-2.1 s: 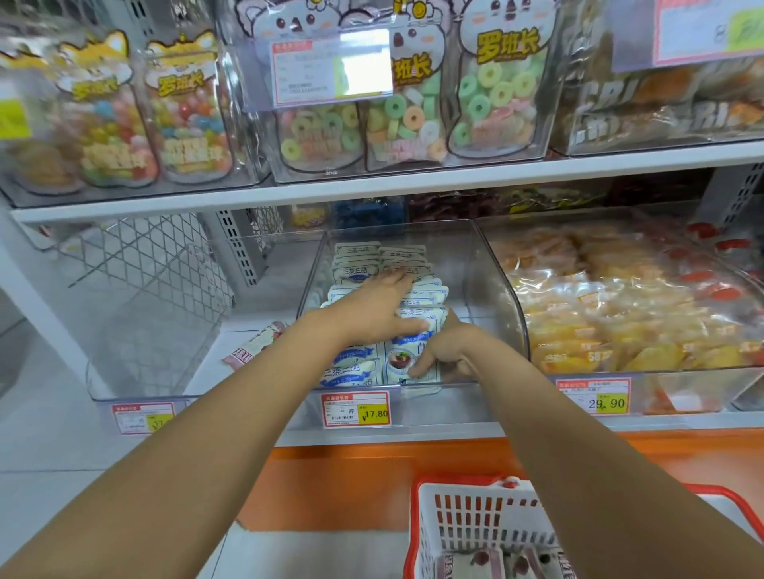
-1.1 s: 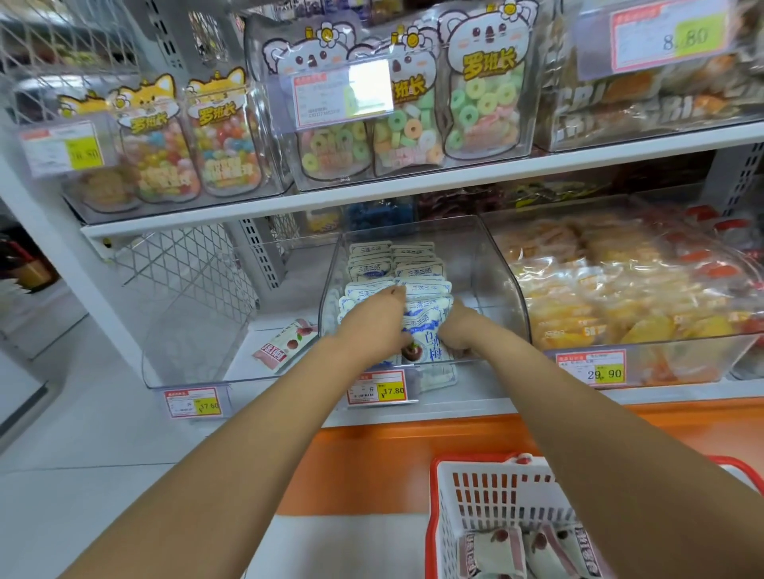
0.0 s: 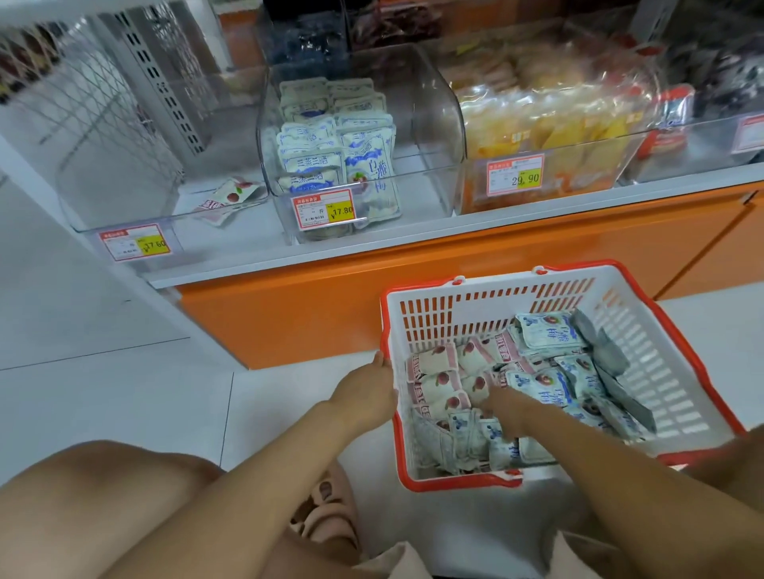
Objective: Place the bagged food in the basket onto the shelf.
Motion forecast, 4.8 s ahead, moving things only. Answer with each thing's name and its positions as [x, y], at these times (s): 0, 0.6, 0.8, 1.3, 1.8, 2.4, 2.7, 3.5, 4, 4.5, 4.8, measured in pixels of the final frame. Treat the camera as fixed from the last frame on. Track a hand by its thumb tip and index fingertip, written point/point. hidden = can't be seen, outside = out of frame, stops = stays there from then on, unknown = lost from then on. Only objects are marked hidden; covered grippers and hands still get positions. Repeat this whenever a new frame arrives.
white and blue plum snack packet: [503, 444] [463, 369] [446, 319] [400, 85] [365, 174] [370, 178] [370, 178] [370, 178] [370, 178] [370, 178] hidden
white and blue plum snack packet: hidden [491, 431] [491, 431] [491, 431] [491, 431] [491, 431] [492, 437] [437, 208] [360, 116] [377, 135] [379, 178]
left hand: [395, 381]/[405, 345] [444, 353]/[445, 344] [413, 300]/[416, 311] [338, 165]/[342, 147] [333, 181]/[334, 152] [385, 360]/[380, 374] [388, 378]/[379, 390] [385, 240]/[382, 228] [322, 192]/[324, 174] [321, 190]/[317, 165] [322, 191]/[318, 166]
right hand: [508, 435]/[488, 412] [432, 344]/[436, 339] [431, 265]/[433, 284] [423, 119]/[429, 95] [376, 183]/[389, 168] [453, 361]/[460, 365] [516, 439]/[492, 389] [443, 209]/[450, 178] [348, 106]/[351, 86] [370, 126]/[377, 121] [370, 176]/[381, 173]

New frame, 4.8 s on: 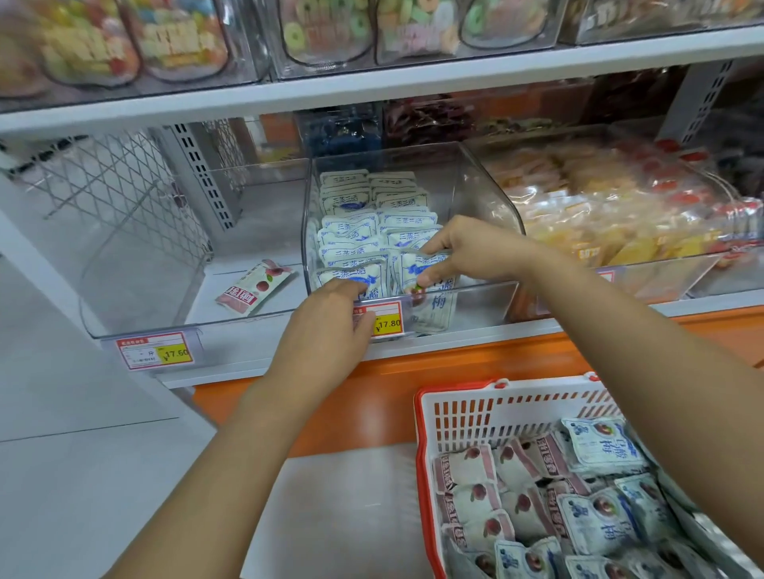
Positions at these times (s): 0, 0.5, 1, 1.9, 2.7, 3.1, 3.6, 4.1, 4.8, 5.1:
white and blue plum snack packet: [526, 561] [526, 561] outside [527, 360] [352, 275] [350, 287] [346, 299] stops
white and blue plum snack packet: outside outside outside outside outside outside outside outside [476, 474] [486, 386]
left hand: [370, 303]/[364, 273] [373, 327]/[367, 292] [422, 496]/[416, 512] [447, 387]/[448, 374] [348, 307]/[341, 274] [324, 306]/[318, 289] [331, 330]/[329, 326] [436, 453]/[428, 461] [468, 474]/[449, 488] [500, 382]/[513, 397]
right hand: [419, 285]/[430, 279] [398, 273]/[411, 251] [525, 572]/[512, 519] [532, 364]/[535, 357] [356, 282]/[386, 254] [355, 287]/[378, 276] [353, 291]/[370, 294] [482, 422]/[486, 424] [502, 496]/[509, 505] [506, 419]/[496, 387]

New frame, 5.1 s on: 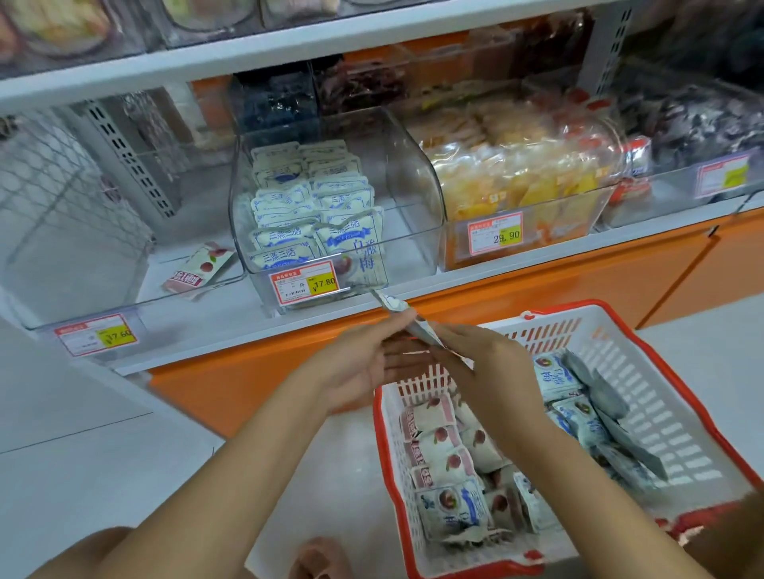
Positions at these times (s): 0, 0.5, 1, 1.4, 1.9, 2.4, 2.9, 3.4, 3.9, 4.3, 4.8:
white and blue plum snack packet: [420, 328] [417, 278] [409, 228] [392, 145] [370, 166] [381, 171] [380, 181] [364, 158] stops
white and blue plum snack packet: [535, 501] [535, 501] [535, 501] [535, 501] [535, 501] [535, 501] [535, 501] [535, 501] [556, 499] [490, 441] [407, 205]
left hand: [420, 317]/[436, 330] [413, 277]/[428, 276] [397, 210]/[398, 190] [363, 210]/[357, 205] [347, 216]/[354, 202] [345, 227]/[351, 235] [342, 230]/[346, 234] [401, 320]/[391, 334] [384, 423]/[389, 427] [417, 422]/[417, 395] [374, 216]/[385, 237]
right hand: [434, 351]/[423, 324] [457, 271]/[469, 233] [409, 231]/[409, 191] [385, 124]/[393, 114] [371, 142]/[367, 146] [372, 126]/[368, 137] [357, 148]/[354, 159] [371, 252]/[407, 263] [570, 492]/[557, 478] [486, 442]/[494, 438] [434, 226]/[421, 221]

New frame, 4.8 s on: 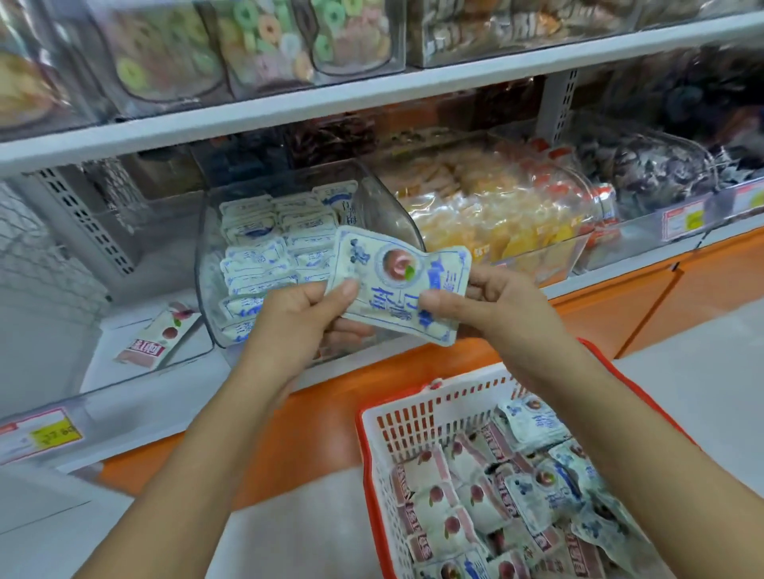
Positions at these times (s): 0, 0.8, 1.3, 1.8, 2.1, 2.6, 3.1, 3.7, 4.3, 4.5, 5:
white and blue plum snack packet: [399, 284] [351, 206] [334, 204] [346, 213] [346, 213] [346, 213] [346, 213] [346, 213] [346, 213] [346, 213] hidden
white and blue plum snack packet: [543, 493] [543, 493] [543, 493] [543, 493] [543, 493] [543, 493] [501, 504] [410, 402] [375, 229] [369, 232] [355, 221]
left hand: [358, 283]/[370, 303] [313, 299]/[324, 292] [309, 298]/[323, 291] [362, 339]/[368, 340] [400, 468]/[405, 464] [383, 513]/[391, 512] [392, 507]/[390, 506] [368, 367]/[369, 366] [314, 301]/[318, 270] [304, 296]/[311, 268] [299, 301]/[314, 277]
right hand: [426, 299]/[410, 291] [335, 174]/[338, 174] [344, 192]/[331, 180] [377, 271]/[415, 287] [489, 419]/[505, 434] [559, 507]/[527, 456] [523, 514]/[520, 490] [418, 402]/[407, 371] [372, 224]/[381, 206] [363, 205]/[363, 201] [352, 195]/[342, 184]

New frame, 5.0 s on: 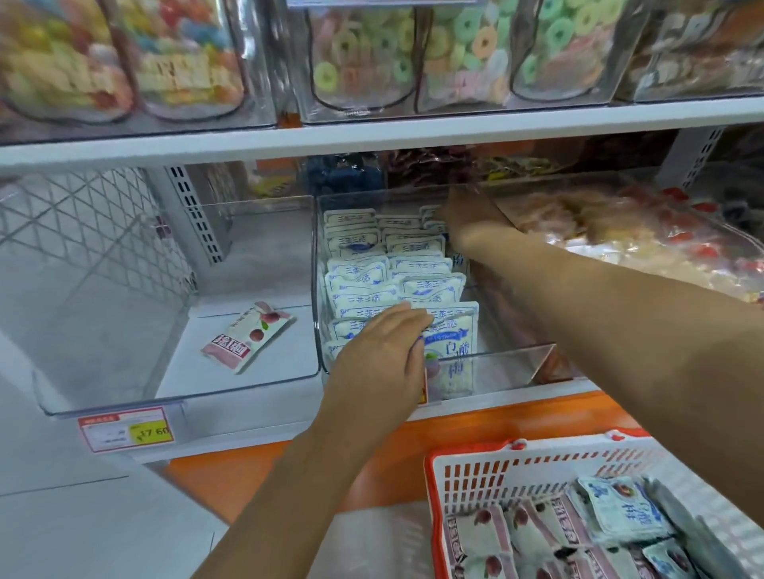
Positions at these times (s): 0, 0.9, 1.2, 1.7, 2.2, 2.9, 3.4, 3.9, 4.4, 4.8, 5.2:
white and blue plum snack packet: [670, 559] [670, 559] [669, 567] [650, 564] outside [592, 369] [477, 245] [461, 258] [455, 248] [466, 266] [466, 266]
left hand: [418, 339]/[430, 312] [516, 544]/[505, 546] outside outside outside [465, 393]/[455, 359] [419, 347]/[422, 313] [422, 350]/[426, 310] [457, 379]/[470, 350] [492, 531]/[487, 533] outside
right hand: [464, 223]/[452, 209] [577, 451]/[595, 467] outside outside outside/[671, 573] [619, 382]/[625, 379] [497, 226]/[489, 223] [470, 234]/[460, 229] [479, 245]/[468, 239] [560, 459]/[585, 479] outside

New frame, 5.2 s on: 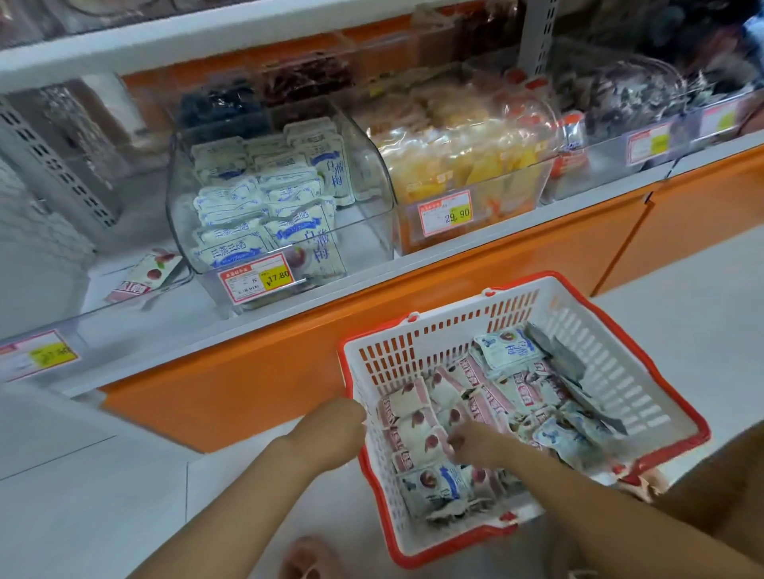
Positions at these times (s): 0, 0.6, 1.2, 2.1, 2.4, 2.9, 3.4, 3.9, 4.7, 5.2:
white and blue plum snack packet: [433, 487] [385, 362] [343, 128] [328, 166] [325, 162] [328, 173] stops
white and blue plum snack packet: [507, 350] [507, 350] [507, 350] [507, 350] [507, 350] [507, 350] [500, 348] [496, 353] [471, 357] [384, 331]
left hand: [357, 419]/[356, 437] [383, 382]/[367, 360] [299, 220]/[285, 180] [297, 226]/[295, 190] [301, 223]/[295, 193] [341, 288]/[351, 280] [360, 408]/[371, 401] [352, 407]/[364, 399] [368, 414]/[372, 401] [379, 367]/[375, 365]
right hand: [455, 459]/[454, 463] [395, 322]/[405, 331] [338, 113]/[358, 95] [324, 142]/[323, 138] [326, 154]/[319, 150] [320, 197]/[341, 220] [501, 361]/[501, 360] [500, 352]/[502, 339] [488, 359]/[496, 352] [402, 323]/[413, 306]

